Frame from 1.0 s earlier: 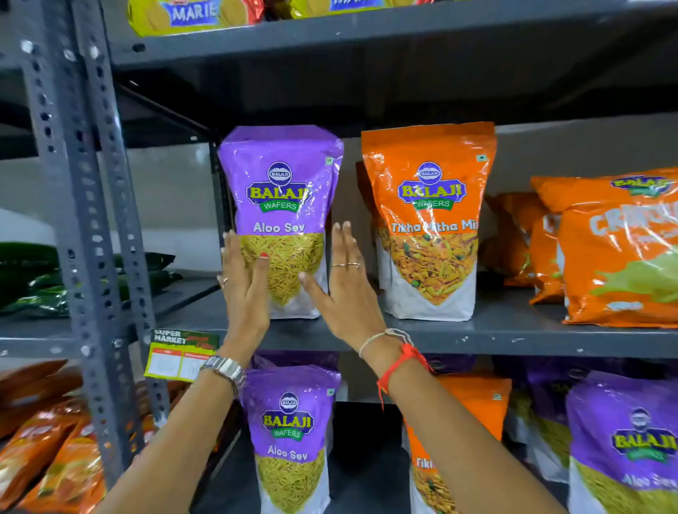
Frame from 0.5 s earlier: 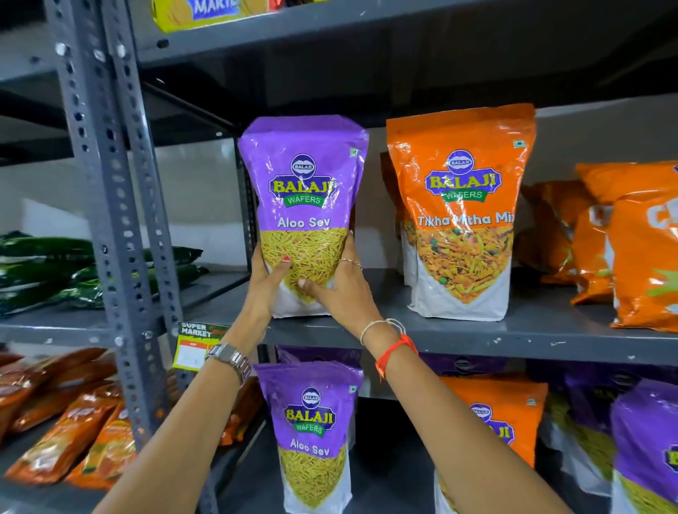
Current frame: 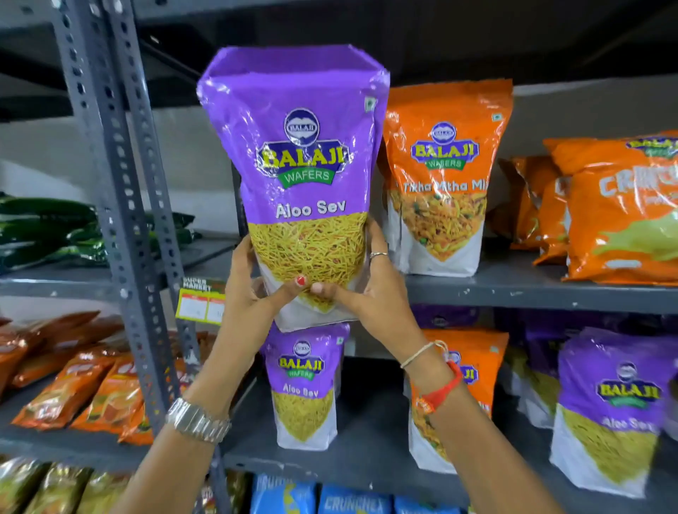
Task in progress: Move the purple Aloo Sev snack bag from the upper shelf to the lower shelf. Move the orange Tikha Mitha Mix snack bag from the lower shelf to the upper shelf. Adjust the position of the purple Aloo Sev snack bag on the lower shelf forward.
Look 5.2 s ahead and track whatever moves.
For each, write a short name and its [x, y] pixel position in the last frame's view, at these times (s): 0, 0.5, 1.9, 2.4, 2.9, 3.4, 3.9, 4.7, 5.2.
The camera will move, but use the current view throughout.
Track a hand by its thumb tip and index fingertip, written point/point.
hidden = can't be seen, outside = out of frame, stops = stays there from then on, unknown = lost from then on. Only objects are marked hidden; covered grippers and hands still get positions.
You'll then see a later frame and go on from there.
purple Aloo Sev snack bag: [304, 194] [334, 388] [359, 381] stops
orange Tikha Mitha Mix snack bag: [460, 390] [460, 390] [460, 390] [454, 402] [427, 363] [323, 190] [299, 182] [303, 244] [303, 244]
left hand: [301, 281]/[270, 232] [352, 489]/[305, 427] [439, 432]/[408, 393] [445, 448]/[424, 416] [411, 423]/[394, 391] [317, 239]/[298, 229] [289, 221]/[281, 213] [286, 294]/[272, 285] [346, 415]/[331, 397]
right hand: [310, 284]/[350, 212] [354, 479]/[380, 397] [444, 436]/[496, 409] [459, 465]/[475, 431] [437, 438]/[453, 406] [338, 251]/[357, 237] [304, 222]/[322, 219] [353, 321]/[359, 308] [363, 412]/[383, 389]

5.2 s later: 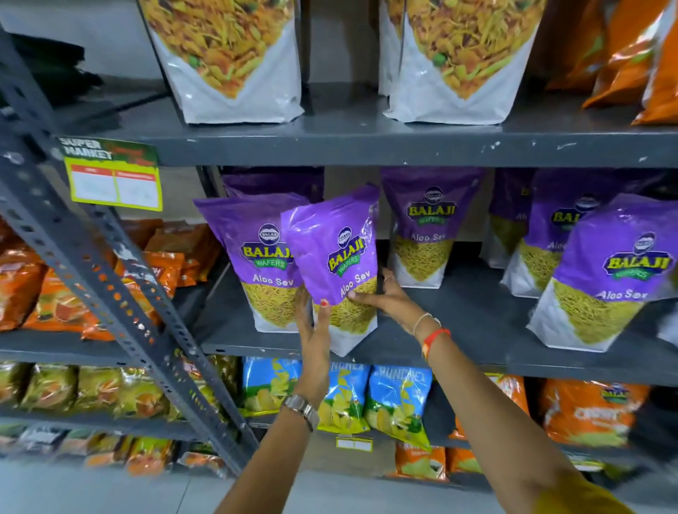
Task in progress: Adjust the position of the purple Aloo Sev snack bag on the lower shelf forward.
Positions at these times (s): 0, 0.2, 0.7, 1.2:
purple Aloo Sev snack bag: [339, 270] [342, 272] [419, 263] [429, 265]
left hand: [326, 303]/[308, 285] [327, 300]/[309, 287] [386, 284]/[391, 280] [404, 286]/[394, 279]
right hand: [345, 297]/[366, 270] [347, 301]/[360, 280] [412, 293]/[427, 292] [417, 309]/[438, 294]

